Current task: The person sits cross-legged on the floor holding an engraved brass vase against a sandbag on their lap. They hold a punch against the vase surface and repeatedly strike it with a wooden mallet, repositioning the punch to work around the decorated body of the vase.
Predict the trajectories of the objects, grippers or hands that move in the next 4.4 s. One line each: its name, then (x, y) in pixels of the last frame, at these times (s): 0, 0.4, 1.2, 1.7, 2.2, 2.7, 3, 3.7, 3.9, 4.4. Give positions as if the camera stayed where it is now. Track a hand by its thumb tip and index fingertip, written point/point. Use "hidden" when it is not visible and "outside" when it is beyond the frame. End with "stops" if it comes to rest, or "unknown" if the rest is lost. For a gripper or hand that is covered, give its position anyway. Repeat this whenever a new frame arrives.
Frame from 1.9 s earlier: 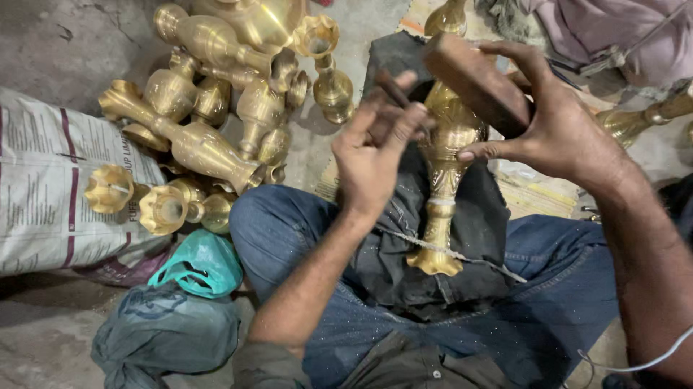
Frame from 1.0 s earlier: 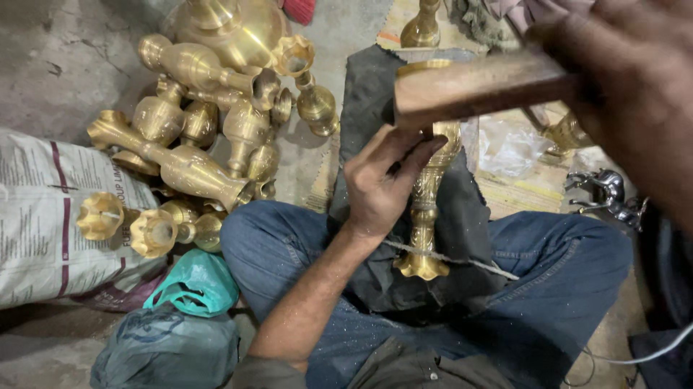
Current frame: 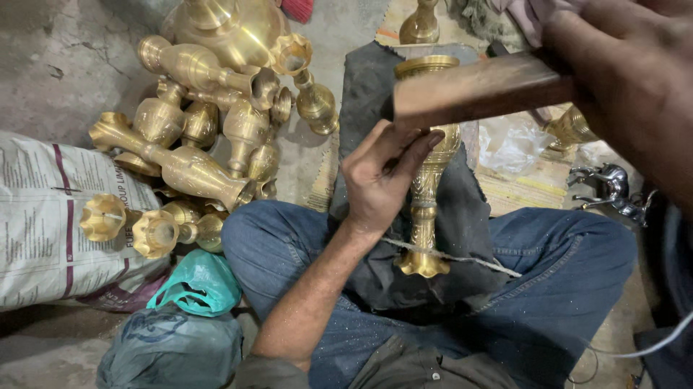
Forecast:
wooden mallet block: (493, 86) (507, 80) (500, 87) (507, 81) (481, 107) (472, 110) (445, 115) (460, 114) (471, 68) (450, 60)
metal punch: hidden (424, 129) (426, 126) (426, 126) (368, 135) (320, 142) (311, 178) (419, 126) (402, 132) (399, 135)
engraved brass vase: (428, 173) (428, 173) (428, 173) (428, 173) (428, 173) (428, 173) (413, 173) (428, 166) stops
left hand: (432, 138)/(425, 117) (434, 140)/(425, 123) (433, 143)/(429, 122) (426, 145)/(423, 116) (420, 149)/(429, 137) (334, 150)/(328, 127) (320, 179)/(312, 158) (431, 140)/(415, 114) (416, 143)/(399, 121) (414, 144)/(394, 128)
right hand: (547, 72)/(552, 55) (557, 65)/(563, 51) (545, 91)/(550, 55) (562, 97)/(560, 66) (536, 120)/(533, 60) (472, 134)/(492, 92) (424, 156)/(428, 100) (447, 162)/(465, 110) (485, 115)/(497, 76) (511, 19)/outside

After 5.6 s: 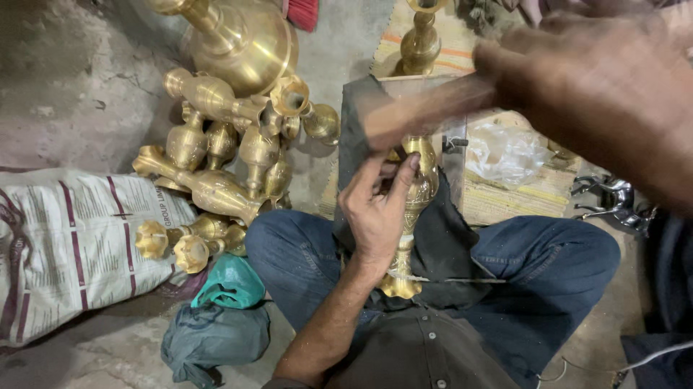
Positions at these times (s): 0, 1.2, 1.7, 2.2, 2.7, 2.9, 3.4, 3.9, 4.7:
wooden mallet block: (439, 105) (446, 85) (486, 41) (440, 97) (447, 106) (446, 107) (447, 100) (469, 62) (439, 88)
right hand: (501, 75)/(505, 51) (494, 92)/(491, 44) (488, 98)/(499, 80) (493, 105)/(499, 66) (497, 97)/(503, 67) (496, 99)/(504, 64) (496, 102)/(504, 70) (502, 111)/(509, 78) (484, 86)/(490, 49)

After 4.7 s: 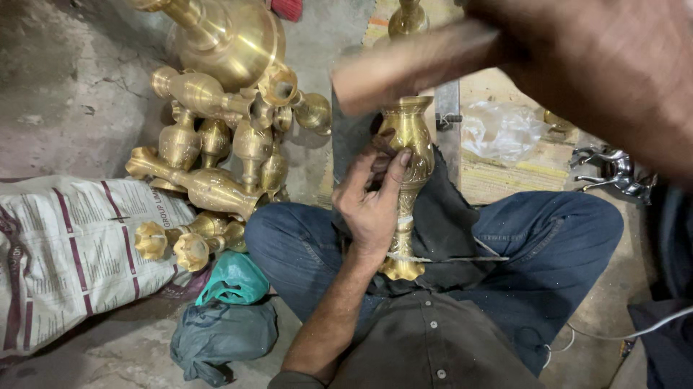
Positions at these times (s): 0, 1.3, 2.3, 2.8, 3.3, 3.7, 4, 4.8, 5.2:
wooden mallet block: (428, 63) (435, 103) (435, 102) (436, 92) (442, 100) (442, 119) (452, 102) (448, 121) (460, 110)
metal punch: (386, 145) (384, 158) (384, 158) (384, 154) (387, 159) (389, 161) (391, 163) hidden hidden
left hand: (401, 158)/(384, 137) (397, 161)/(384, 144) (401, 164)/(388, 146) (402, 166)/(390, 153) (403, 170)/(392, 159) (404, 171)/(393, 153) (402, 172)/(391, 156) (407, 177)/(400, 156) (407, 179)/(398, 165)
right hand: (473, 56)/(477, 18) (485, 82)/(486, 55) (485, 85)/(481, 60) (479, 87)/(473, 49) (483, 96)/(482, 57) (498, 95)/(497, 70) (474, 106)/(478, 63) (511, 90)/(506, 72) (516, 98)/(506, 82)

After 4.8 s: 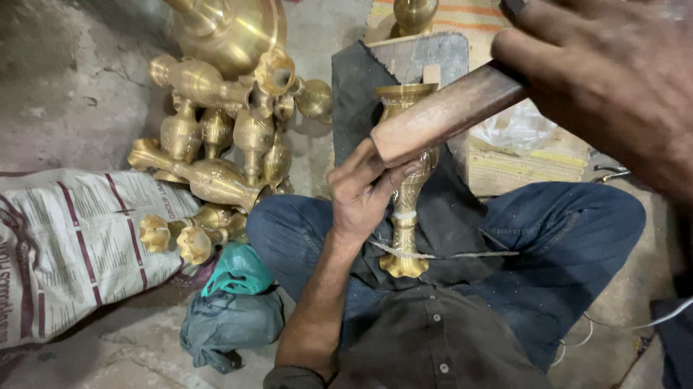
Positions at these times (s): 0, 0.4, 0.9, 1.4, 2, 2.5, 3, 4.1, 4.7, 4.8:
wooden mallet block: (457, 108) (470, 96) (468, 108) (507, 78) (526, 132) (499, 137) (611, 91) (529, 118) (564, 98) (522, 118)
metal punch: hidden hidden hidden (403, 150) (377, 138) (443, 125) (445, 128) (439, 136) (444, 131) (437, 139)
left hand: (412, 168)/(406, 146) (413, 170)/(404, 155) (410, 167)/(406, 149) (404, 168)/(404, 141) (377, 135)/(375, 112) (427, 157)/(435, 119) (427, 157)/(439, 118) (424, 157)/(435, 125) stops
right hand: (528, 72)/(522, 53) (533, 81)/(522, 64) (527, 86)/(520, 55) (526, 90)/(542, 69) (542, 132)/(567, 109) (510, 167)/(525, 146) (550, 125)/(589, 107) (567, 127)/(588, 108) (554, 124)/(584, 111) (555, 126)/(584, 114)

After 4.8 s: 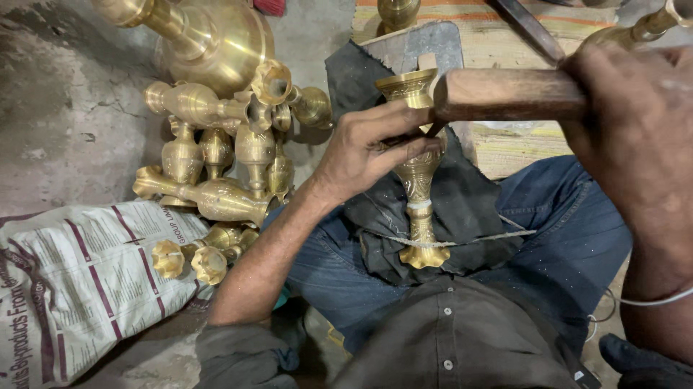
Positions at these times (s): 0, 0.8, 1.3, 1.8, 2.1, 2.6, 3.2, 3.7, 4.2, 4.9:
wooden mallet block: (518, 95) (636, 71) (532, 94) (556, 86) (567, 70) (534, 102) (420, 111) (429, 89) (459, 58) (466, 79)
metal punch: (436, 126) (441, 122) (439, 125) (444, 124) (443, 125) (439, 131) (318, 130) (401, 109) (406, 119) (408, 130)
left hand: (423, 147)/(430, 116) (426, 151)/(433, 112) (428, 150)/(435, 114) (426, 151)/(439, 114) (425, 154)/(439, 118) (420, 159)/(435, 122) (331, 131)/(322, 113) (402, 144)/(391, 117) (422, 138)/(408, 110) (418, 139)/(403, 125)
right hand: (551, 99)/(579, 82) (588, 79)/(602, 79) (568, 117)/(580, 91) (558, 102)/(579, 78) (577, 101)/(583, 80) (551, 115)/(579, 93) (428, 173)/(429, 61) (434, 161)/(426, 66) (487, 90)/(485, 41) (512, 62)/(533, 27)

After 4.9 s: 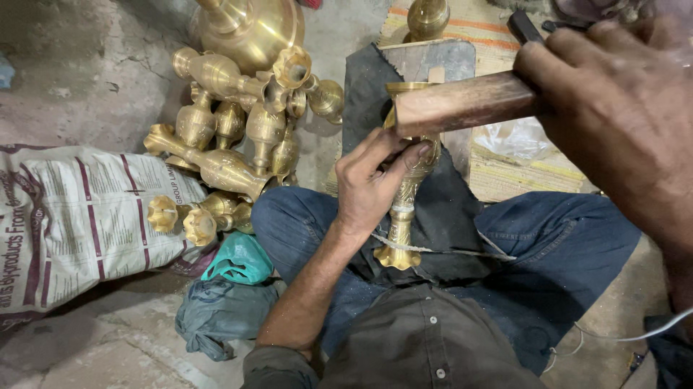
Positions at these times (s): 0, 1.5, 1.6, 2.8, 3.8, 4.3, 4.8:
wooden mallet block: (476, 103) (478, 112) (484, 107) (480, 104) (496, 90) (514, 78) (495, 102)
metal punch: (415, 140) hidden hidden (417, 140) (426, 132) (429, 136) (420, 136)
right hand: (521, 94)/(545, 65) (528, 113)/(541, 79) (516, 113)/(536, 81) (537, 99)/(549, 78) (517, 111)/(527, 69) (546, 98)/(553, 91) (557, 107)/(551, 78)

